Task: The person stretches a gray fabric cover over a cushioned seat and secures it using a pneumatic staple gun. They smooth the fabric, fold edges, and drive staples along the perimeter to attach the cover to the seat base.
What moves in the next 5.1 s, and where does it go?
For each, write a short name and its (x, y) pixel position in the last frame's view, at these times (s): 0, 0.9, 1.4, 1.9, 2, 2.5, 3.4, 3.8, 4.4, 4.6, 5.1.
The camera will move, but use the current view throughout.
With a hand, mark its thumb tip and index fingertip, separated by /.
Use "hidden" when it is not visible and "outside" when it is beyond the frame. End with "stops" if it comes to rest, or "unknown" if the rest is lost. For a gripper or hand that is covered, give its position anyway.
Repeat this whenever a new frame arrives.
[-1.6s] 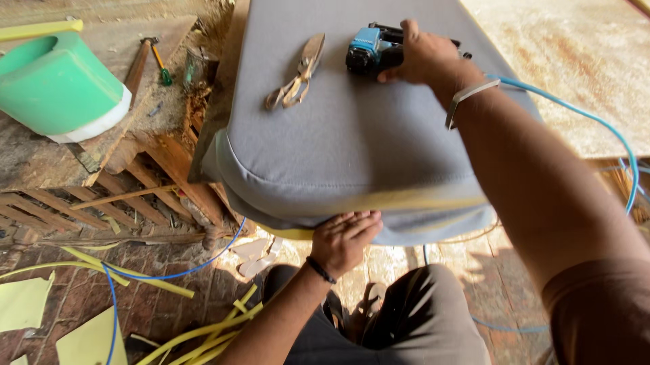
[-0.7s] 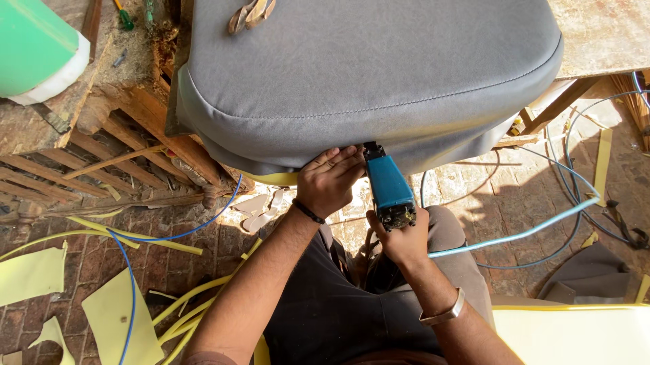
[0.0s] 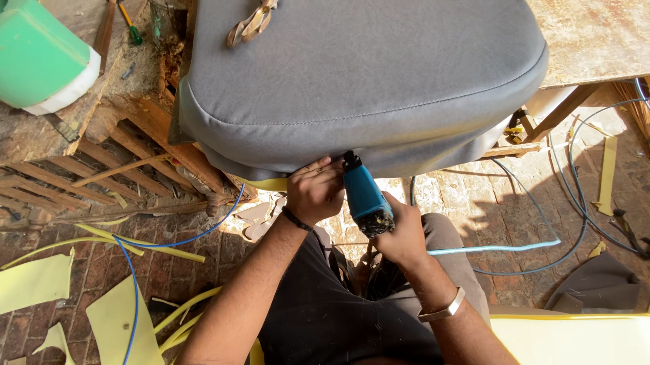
blue pneumatic staple gun: (367, 197) (424, 42) (424, 42) (424, 42) (424, 42) (423, 43) (506, 186) (503, 182) (492, 180) (491, 179) (441, 190)
left hand: (342, 178)/(344, 182) (435, 162)/(444, 158) (450, 160)/(440, 167) (430, 183)/(461, 157) (433, 181)/(462, 154) (446, 181)/(468, 147) (451, 189)/(465, 155) (448, 190)/(460, 160) (435, 187)/(451, 164) (433, 196)/(449, 171) (394, 199)/(406, 162)
right hand: (377, 230)/(371, 200) (457, 151)/(466, 125) (469, 168)/(479, 158) (460, 155)/(468, 148) (462, 155)/(468, 144) (402, 83)/(419, 10) (485, 202)/(490, 194) (484, 197)/(488, 193) (473, 193)/(478, 186) (472, 192)/(475, 189) (425, 206)/(431, 204)

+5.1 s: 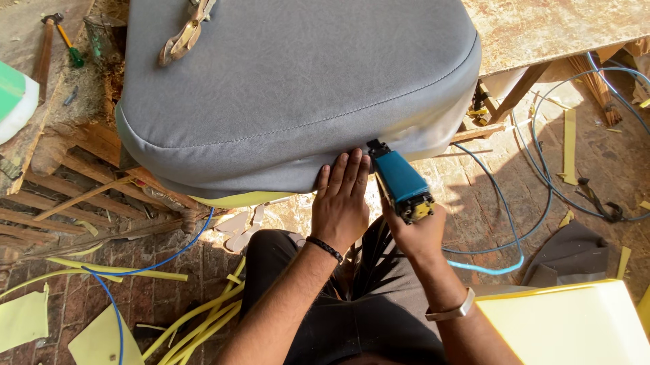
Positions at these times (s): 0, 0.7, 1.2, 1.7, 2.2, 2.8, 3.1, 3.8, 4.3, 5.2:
blue pneumatic staple gun: (400, 182) (369, 188) (393, 199) (443, 77) (270, 53) (261, 57) (261, 57) (261, 57) (261, 57) (339, 13)
cushioned seat with gray fabric cover: (292, 83) (292, 83) (292, 83) (244, 62) (229, 67) stops
left hand: (358, 196)/(364, 159) (332, 201)/(340, 201) (340, 190)/(342, 179) (280, 201)/(278, 194) (304, 231)/(301, 220) (362, 169)/(352, 87) (356, 170)/(348, 94) (358, 163)/(345, 97) (387, 118)/(387, 88) (399, 93)/(398, 83)
right hand: (386, 200)/(392, 197) (356, 207)/(368, 203) (380, 220)/(391, 209) (435, 106)/(445, 44) (292, 61)/(283, 34) (401, 108)/(387, 126) (393, 91)/(383, 121) (384, 77)/(372, 108) (400, 65)/(388, 74) (359, 45)/outside

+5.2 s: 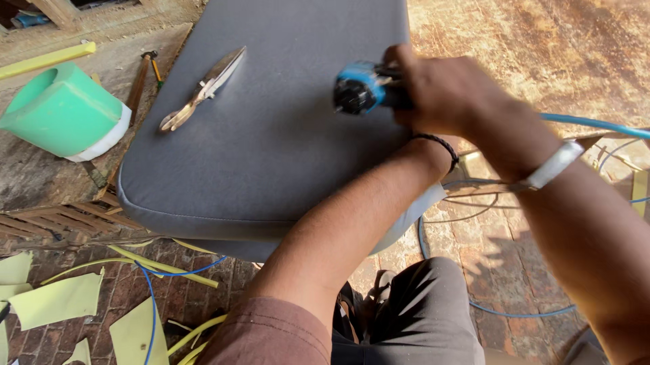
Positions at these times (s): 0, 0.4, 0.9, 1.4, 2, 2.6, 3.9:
blue pneumatic staple gun: (384, 89) (467, 222) (442, 216) (444, 206) (459, 111) (466, 116) (455, 157)
left hand: (440, 151)/(439, 140) (417, 142)/(415, 138) (404, 146)/(406, 137) (399, 153)/(392, 116) (395, 116)/(376, 81) (400, 121)/(386, 78) (403, 153)/(384, 98)
right hand: (400, 115)/(402, 70) (461, 222)/(459, 225) (431, 217)/(415, 206) (436, 205)/(416, 195) (435, 130)/(440, 105) (410, 85)/(400, 99) (438, 171)/(435, 164)

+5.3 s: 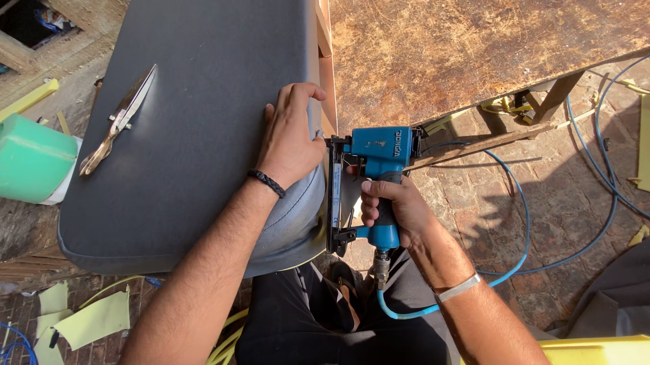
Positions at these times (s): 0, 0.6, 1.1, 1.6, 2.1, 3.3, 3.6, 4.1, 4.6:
blue pneumatic staple gun: (376, 176) (375, 179) (389, 205) (386, 192) (380, 215) (318, 278) (299, 284) (280, 291) (278, 289)
left hand: (316, 137)/(318, 97) (276, 109)/(279, 81) (339, 233)/(340, 195) (338, 249)/(334, 211) (339, 263)/(327, 221) (308, 267)/(303, 238) (288, 271)/(284, 241) (290, 263)/(281, 238) (281, 271)/(272, 246)
right hand: (363, 185)/(356, 180) (367, 183)/(356, 176) (382, 229)/(382, 208) (384, 213)/(376, 198) (377, 234)/(378, 217) (323, 294)/(334, 254) (315, 295)/(321, 257) (301, 302)/(304, 265) (301, 306)/(304, 268)

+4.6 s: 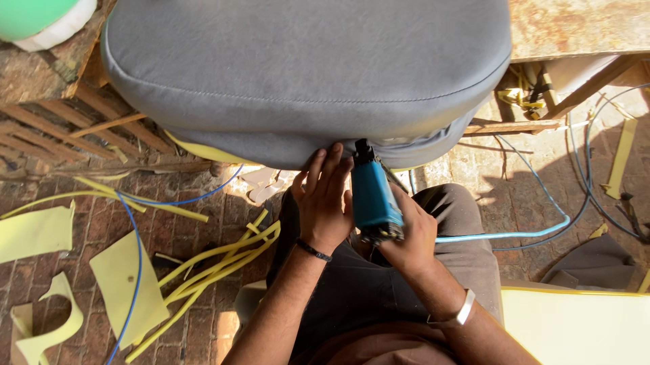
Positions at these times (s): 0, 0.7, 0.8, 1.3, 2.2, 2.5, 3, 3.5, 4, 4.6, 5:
blue pneumatic staple gun: (374, 195) (463, 177) (467, 175) (458, 170) outside outside stops
cushioned seat with gray fabric cover: (307, 65) (307, 65) (307, 65) (294, 41) (483, 19) (483, 19) (497, 3) (523, 14) stops
left hand: (347, 188)/(346, 158) (391, 185)/(402, 146) (385, 185)/(395, 150) (182, 147)/(202, 129) (358, 181)/(356, 168) (337, 149)/(353, 137) (348, 133)/(356, 146) (410, 137)/(404, 138) (407, 141)/(399, 149) (402, 141)/(397, 143) (397, 139)/(394, 141)
right hand: (370, 226)/(389, 184) (439, 199)/(446, 185) (441, 198)/(447, 181) (437, 196)/(441, 188) (438, 38)/outside (488, 73)/(489, 51) (520, 79)/(518, 43) (444, 150)/(470, 124) (418, 158)/(425, 150) (413, 151)/(422, 146) (540, 44)/(552, 7)

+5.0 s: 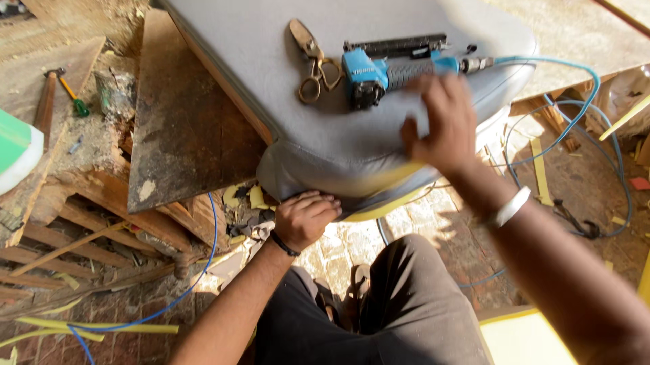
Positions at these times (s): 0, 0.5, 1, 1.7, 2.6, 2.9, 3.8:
blue pneumatic staple gun: (394, 71) (419, 124) (354, 247) (376, 240) (347, 213) (351, 220) (246, 91)
left hand: (339, 207)/(337, 209) (339, 201)/(340, 205) (339, 201)/(337, 204) (335, 202)/(336, 208) (322, 242)/(290, 199) (327, 244)/(296, 196) (182, 226)/(184, 221)
right hand: (415, 122)/(411, 101) (409, 158)/(418, 96) (366, 274)/(367, 225) (380, 269)/(384, 225) (338, 231)/(335, 224) (338, 240)/(333, 226) (267, 100)/(263, 74)

